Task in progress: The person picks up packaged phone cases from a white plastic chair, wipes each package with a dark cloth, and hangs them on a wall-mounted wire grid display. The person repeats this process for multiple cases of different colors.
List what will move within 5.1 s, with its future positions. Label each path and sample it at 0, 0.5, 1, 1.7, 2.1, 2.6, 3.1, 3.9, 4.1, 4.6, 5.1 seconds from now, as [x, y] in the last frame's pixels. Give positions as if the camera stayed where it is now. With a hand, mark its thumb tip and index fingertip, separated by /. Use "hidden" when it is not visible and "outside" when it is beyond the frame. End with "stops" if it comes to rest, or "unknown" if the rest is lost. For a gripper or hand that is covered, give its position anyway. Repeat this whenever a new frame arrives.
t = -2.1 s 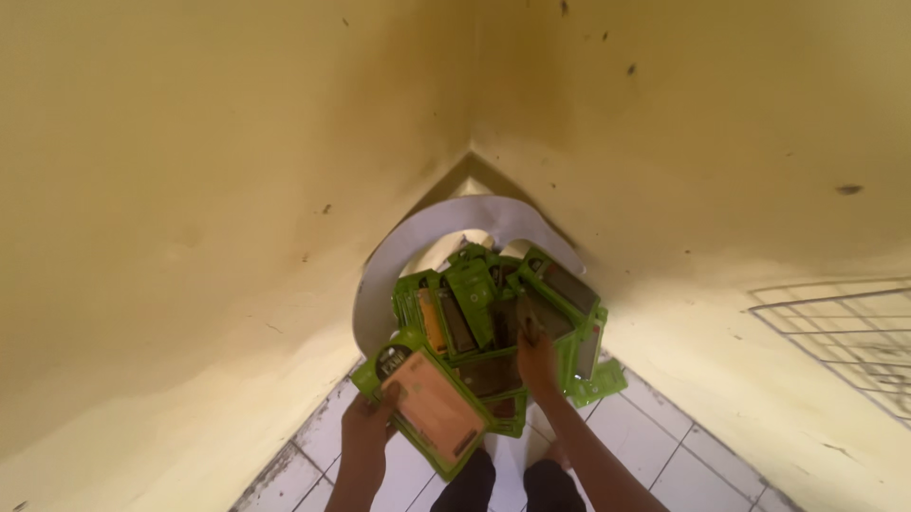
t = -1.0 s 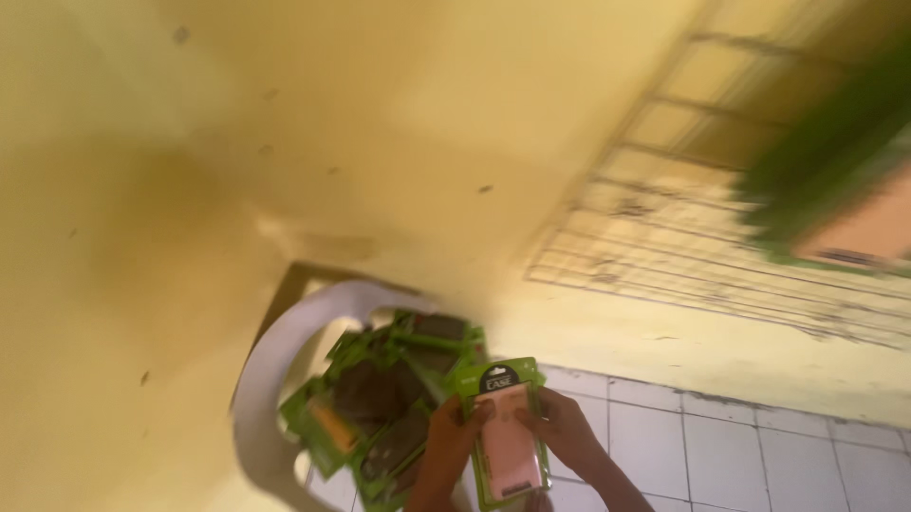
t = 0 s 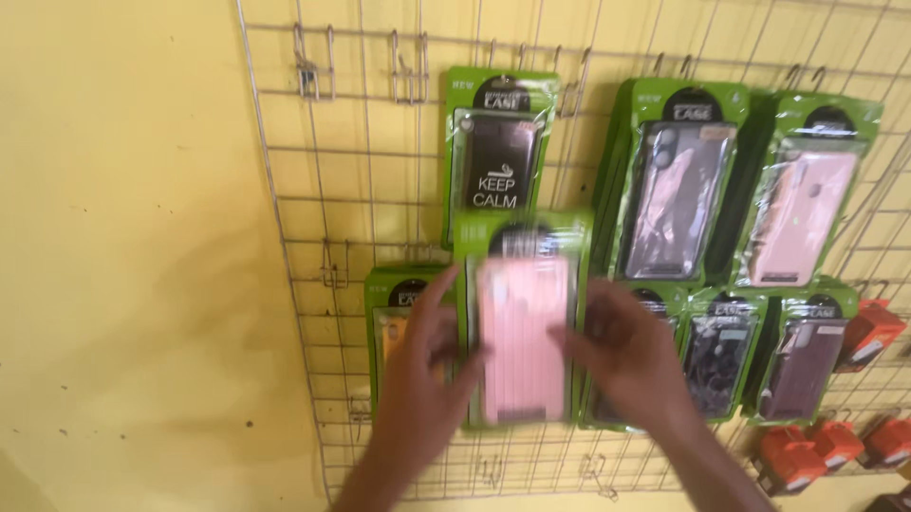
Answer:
pink phone case in green package: [522, 321] [531, 132] [532, 117] [501, 138] [501, 138] hidden hidden hidden hidden hidden hidden
left hand: [493, 354]/[456, 269] [500, 162]/[490, 69] [496, 153]/[489, 69] [443, 211]/[415, 137] [291, 496]/[283, 467] outside outside outside outside outside outside
right hand: [555, 337]/[567, 305] [559, 144]/[583, 99] [558, 134]/[589, 106] [533, 204]/[569, 143] [430, 475]/[429, 436] outside outside outside outside outside outside

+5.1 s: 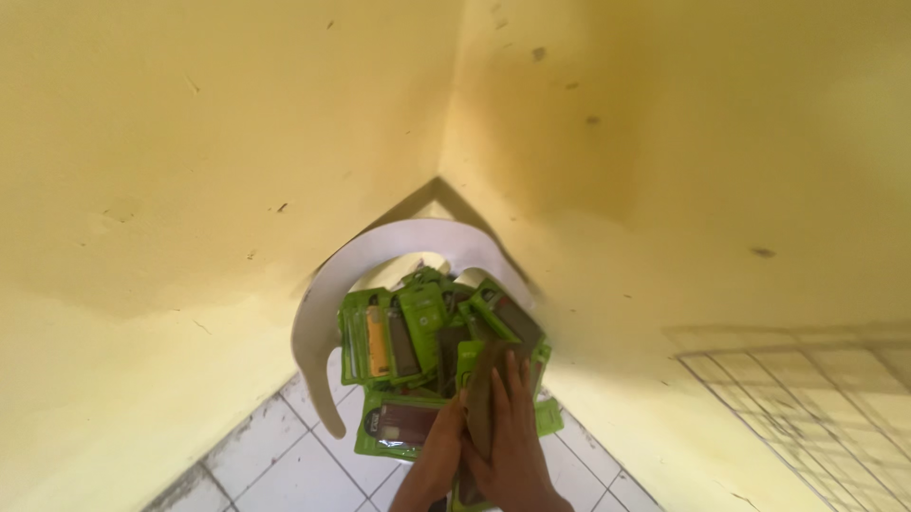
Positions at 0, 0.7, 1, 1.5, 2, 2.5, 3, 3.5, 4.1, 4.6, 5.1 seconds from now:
dark wiping cloth: [488, 387] outside [698, 484] [647, 483] outside outside outside [678, 465] [578, 434] [596, 499] [539, 460]
black phone case in green package: [468, 412] [541, 453] [578, 509] outside [560, 438] [588, 470] outside [583, 491] [569, 470] [600, 408] [481, 380]
left hand: [462, 396]/[486, 385] [521, 395]/[533, 376] [584, 455]/[585, 409] [572, 443]/[600, 426] [523, 389]/[549, 375] [557, 406]/[560, 378] [638, 507]/[628, 413] [553, 402]/[589, 400] [537, 358]/[585, 368] [573, 333]/[606, 345] [478, 310]/[494, 322]
right hand: [464, 435]/[496, 371] outside/[594, 495] outside/[708, 457] outside/[632, 455] outside outside/[654, 478] outside [727, 494]/[697, 460] outside/[574, 500] outside [577, 452]/[566, 453]

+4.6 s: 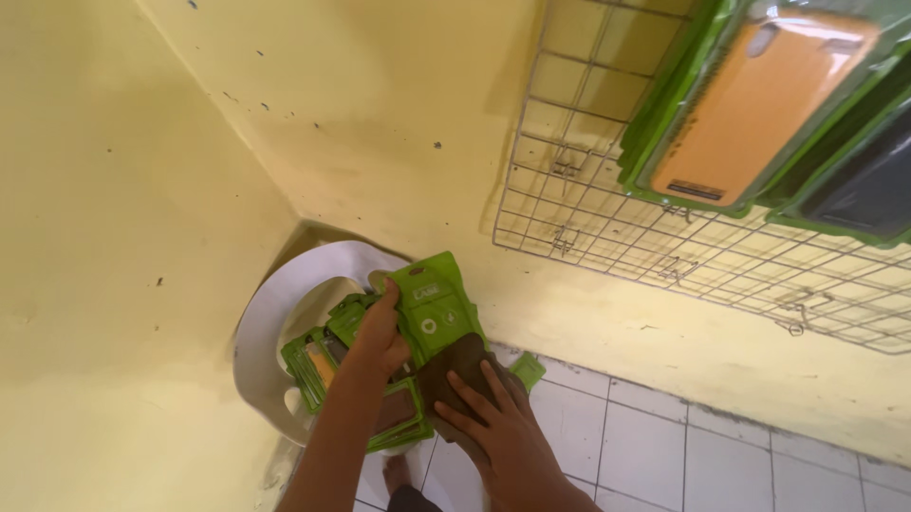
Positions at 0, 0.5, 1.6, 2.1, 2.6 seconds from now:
dark wiping cloth: [463, 381] [482, 404] [421, 336] stops
black phone case in green package: [440, 320] [373, 359] [457, 372] [640, 369] [885, 324]
left hand: [390, 281]/[424, 277] [341, 310]/[366, 313] [433, 324]/[453, 338] [631, 345]/[628, 324] [866, 324]/[856, 236]
right hand: [457, 439]/[438, 405] [488, 373]/[487, 381] [485, 353]/[495, 336] [651, 373]/[648, 355] outside/[904, 294]

